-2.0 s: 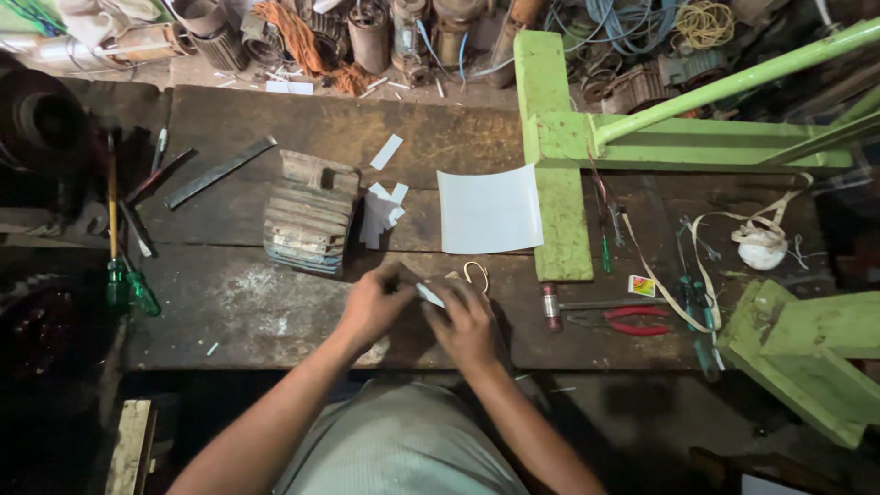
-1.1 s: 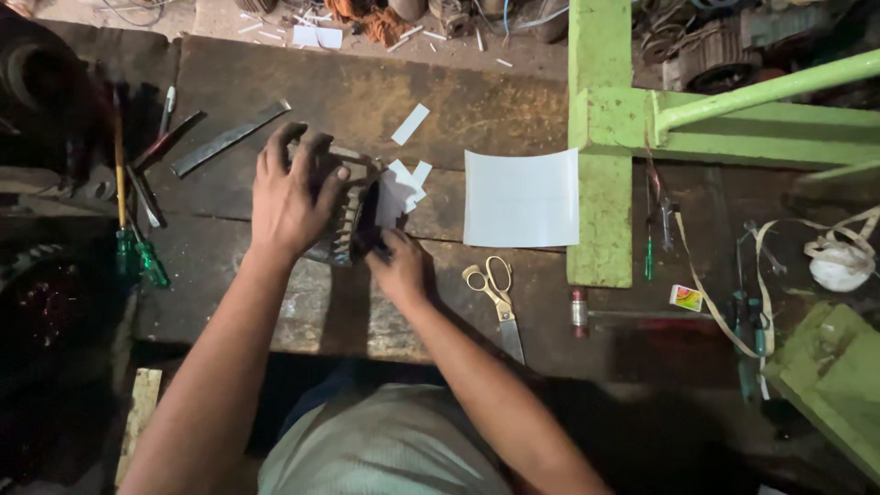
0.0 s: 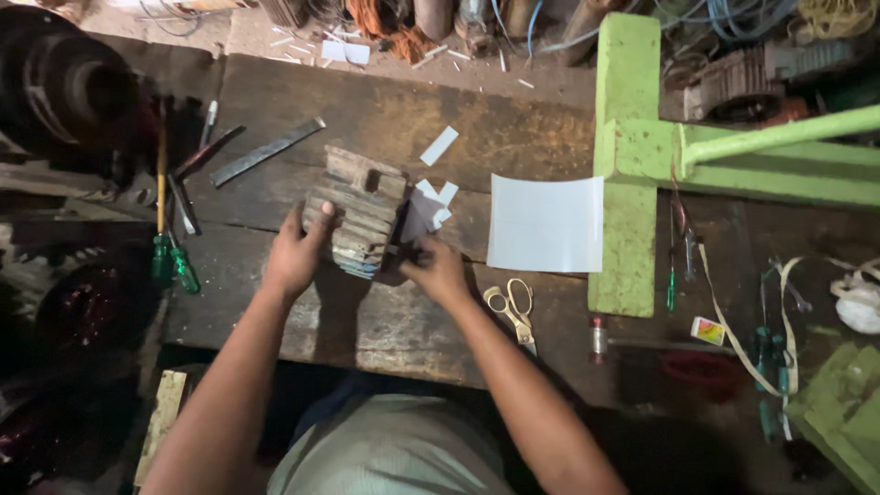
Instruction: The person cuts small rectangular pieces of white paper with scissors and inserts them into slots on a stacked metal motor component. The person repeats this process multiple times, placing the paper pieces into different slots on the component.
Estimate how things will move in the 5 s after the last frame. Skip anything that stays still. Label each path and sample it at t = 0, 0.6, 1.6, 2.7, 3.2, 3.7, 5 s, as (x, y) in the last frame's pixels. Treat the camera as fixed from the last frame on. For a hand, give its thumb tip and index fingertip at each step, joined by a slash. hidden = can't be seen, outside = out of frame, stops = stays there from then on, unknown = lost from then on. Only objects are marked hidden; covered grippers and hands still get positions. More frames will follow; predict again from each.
finned metal motor housing: (357, 213) (355, 215) (338, 220) stops
white paper strip: hidden hidden (450, 322) (389, 396) (378, 382) (372, 399) (323, 397)
left hand: (328, 209)/(302, 200) (329, 212)/(298, 204) (360, 347)/(347, 325) (380, 390)/(383, 374) (323, 403)/(333, 385) (311, 419)/(317, 404) (294, 401)/(284, 390)
right hand: (398, 264)/(407, 247) (394, 262)/(405, 247) (440, 388)/(445, 351) (419, 360)/(421, 363) (421, 345)/(422, 342) (419, 358)/(425, 352) (357, 387)/(358, 390)

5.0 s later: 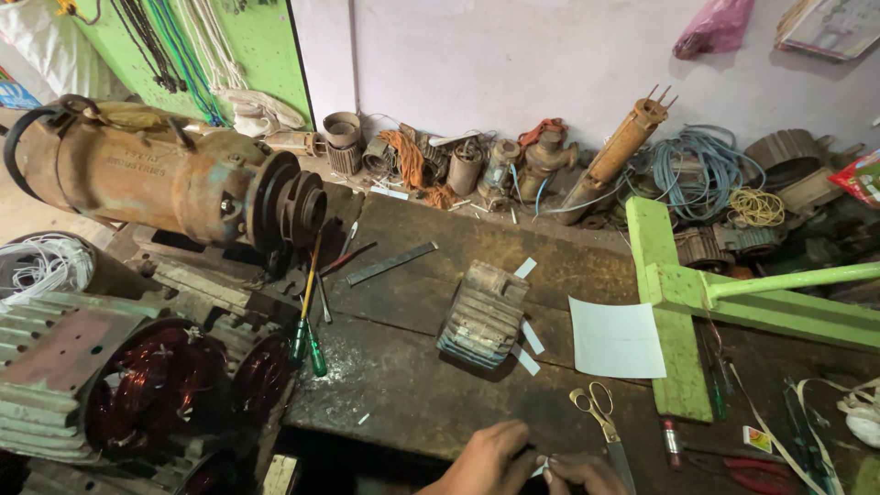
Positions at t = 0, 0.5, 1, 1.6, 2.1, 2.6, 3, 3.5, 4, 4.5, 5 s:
gold-handled scissors: (606, 425) (606, 425) (606, 425) (596, 441) (598, 447) (640, 446) (680, 474) (598, 451) (593, 452) (637, 435) (653, 451)
white paper strip: (539, 467) (543, 482) (590, 456) (583, 419) (587, 418) (617, 434) (641, 472) (581, 431) (583, 433) (611, 439) (647, 447)
left hand: (534, 463)/(524, 451) (550, 459)/(546, 441) (581, 445)/(587, 425) (584, 464)/(595, 438) (588, 463)/(599, 436) (612, 476)/(628, 460) (640, 456)/(628, 443) (582, 478)/(594, 451) (583, 482)/(595, 451) (603, 453)/(614, 437) (614, 410)/(600, 385)
right hand: (550, 466)/(557, 467) (563, 469)/(562, 464) (596, 462)/(611, 453) (612, 442)/(614, 425) (615, 448)/(611, 429) (622, 446)/(617, 448) (647, 463)/(643, 459) (610, 460)/(616, 447) (615, 457)/(609, 438) (634, 456)/(658, 431) (638, 446)/(644, 430)

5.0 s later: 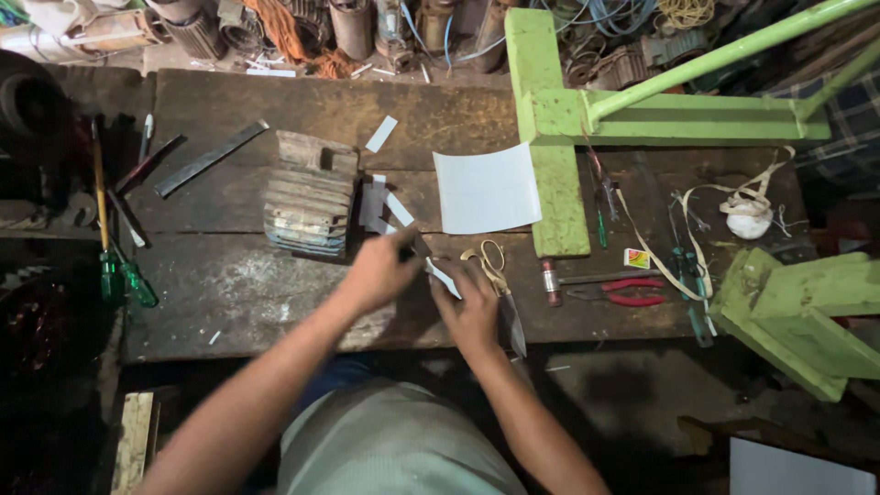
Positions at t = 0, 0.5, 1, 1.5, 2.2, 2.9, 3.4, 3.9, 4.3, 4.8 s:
finned metal motor housing: (311, 194) (323, 226) (308, 258) (309, 254) (310, 252) (295, 257) stops
white paper strip: (444, 279) (424, 283) hidden hidden hidden hidden hidden hidden hidden hidden
white paper strip: (386, 230) (386, 230) (386, 230) (386, 230) (386, 230) (386, 230) (386, 230) (419, 277) (425, 339) (396, 336)
left hand: (422, 250)/(412, 228) (328, 156)/(309, 161) (307, 271)/(287, 259) (308, 266)/(287, 253) (307, 269)/(287, 252) (208, 235)/(226, 249) (269, 278)/(270, 263) (208, 278)/(222, 274) (371, 366)/(365, 346) (392, 338)/(389, 323)
right hand: (436, 280)/(439, 263) (414, 285)/(417, 273) (362, 281)/(368, 261) (356, 279)/(353, 264) (366, 286)/(366, 252) (365, 290)/(361, 269) (360, 302)/(352, 282) (434, 317)/(430, 287) (436, 344)/(434, 331) (405, 367)/(413, 354)

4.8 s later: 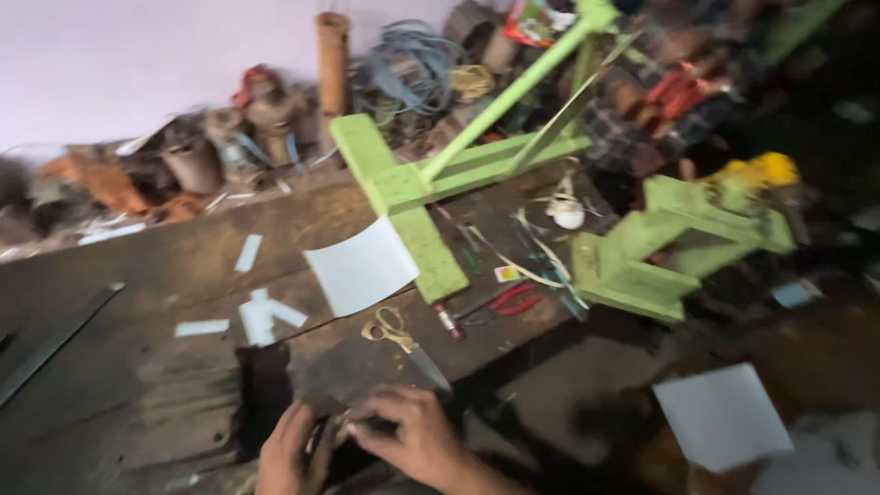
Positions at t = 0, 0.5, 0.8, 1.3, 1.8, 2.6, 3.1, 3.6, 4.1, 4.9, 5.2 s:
gold-handled scissors: (406, 342) (406, 342) (406, 342) (406, 342) (406, 342) (406, 342) (411, 337) (402, 355) (403, 357) (455, 330) (419, 326)
white paper strip: (341, 426) (318, 444) (312, 476) (292, 483) outside (343, 478) (363, 404) (375, 358) (373, 358) (420, 360) (356, 361)
left hand: (334, 419)/(326, 405) (306, 436)/(300, 417) (297, 457)/(292, 445) (292, 492)/(278, 460) outside/(262, 490) (325, 463)/(324, 452) (374, 366)/(375, 347) (400, 390)/(393, 360) (397, 390)/(397, 366) (409, 352)/(398, 354) (395, 359)/(392, 350)
right hand: (353, 430)/(357, 415) (305, 441)/(316, 431) (307, 468)/(313, 457) (290, 490)/(301, 470) outside (348, 461)/(349, 450) (410, 353)/(422, 316) (413, 350)/(407, 335) (415, 347)/(407, 334) (421, 347)/(427, 347) (410, 337)/(418, 329)

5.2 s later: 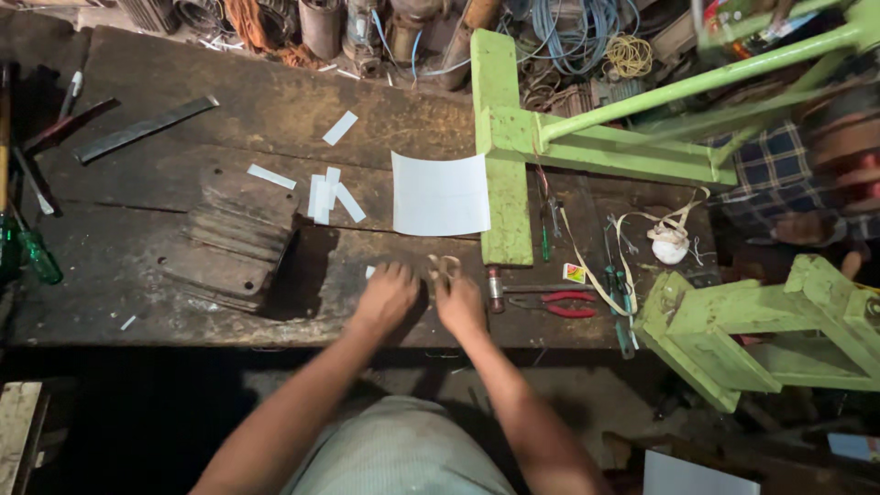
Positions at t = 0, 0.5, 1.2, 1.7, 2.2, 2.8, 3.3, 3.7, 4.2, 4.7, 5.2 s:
gold-handled scissors: (445, 271) (419, 276) (440, 258) (441, 270) stops
white paper strip: (371, 272) (387, 276) (357, 284) (333, 290) hidden hidden hidden hidden hidden hidden hidden
white paper strip: (349, 202) (349, 202) (349, 202) (349, 202) (349, 202) (349, 202) (349, 202) (349, 202) (349, 202) (361, 248) (370, 345)
left hand: (407, 290)/(409, 280) (393, 322)/(403, 286) (386, 293)/(397, 275) (309, 316)/(294, 304) (264, 347)/(244, 335) (224, 335)/(202, 329) (145, 257)/(134, 258) (180, 257)/(187, 250) (174, 247)/(189, 240) (155, 251)/(154, 250) (356, 361)/(349, 335)
right hand: (432, 277)/(444, 273) (424, 290)/(423, 271) (426, 290)/(441, 264) (323, 298)/(327, 280) (295, 271)/(297, 259) (304, 280)/(304, 253) (301, 281)/(302, 262) (285, 293)/(288, 273) (300, 279)/(301, 263) (360, 287)/(366, 262) (389, 348)/(394, 333)

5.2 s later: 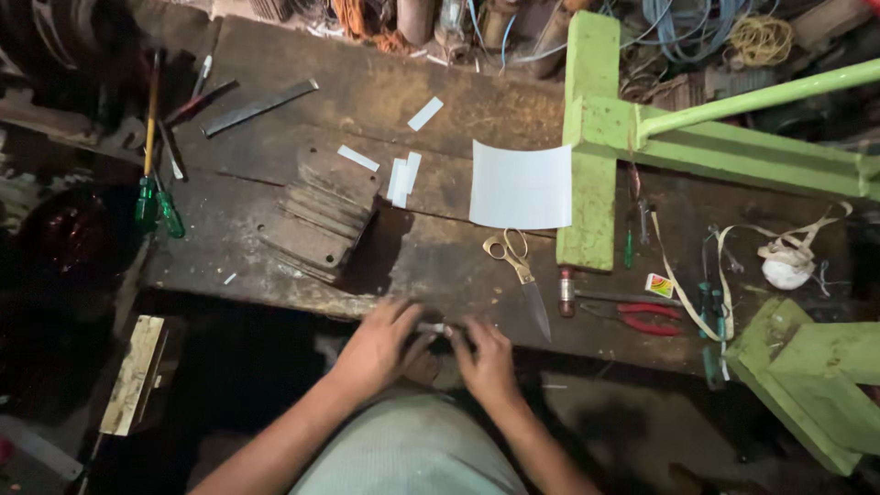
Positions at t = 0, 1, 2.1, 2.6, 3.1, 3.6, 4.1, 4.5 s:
gold-handled scissors: (520, 268) (520, 268) (520, 268) (520, 268) (520, 268) (520, 268) (474, 297) (475, 295)
white paper strip: (435, 329) (469, 327) (473, 314) (460, 319) (455, 335) (421, 270) (454, 271) (453, 272)
left hand: (422, 343)/(417, 316) (467, 341)/(453, 313) (403, 315)/(409, 288) (397, 312)/(397, 294) (403, 329)/(406, 309) (432, 298)/(445, 283) (435, 307)/(453, 277) (439, 313)/(453, 280)
right hand: (455, 335)/(461, 320) (488, 323)/(491, 313) (470, 310)/(471, 301) (467, 307)/(472, 304) (459, 325)/(462, 317) (479, 278)/(509, 259) (478, 294)/(486, 274) (478, 295)/(482, 278)

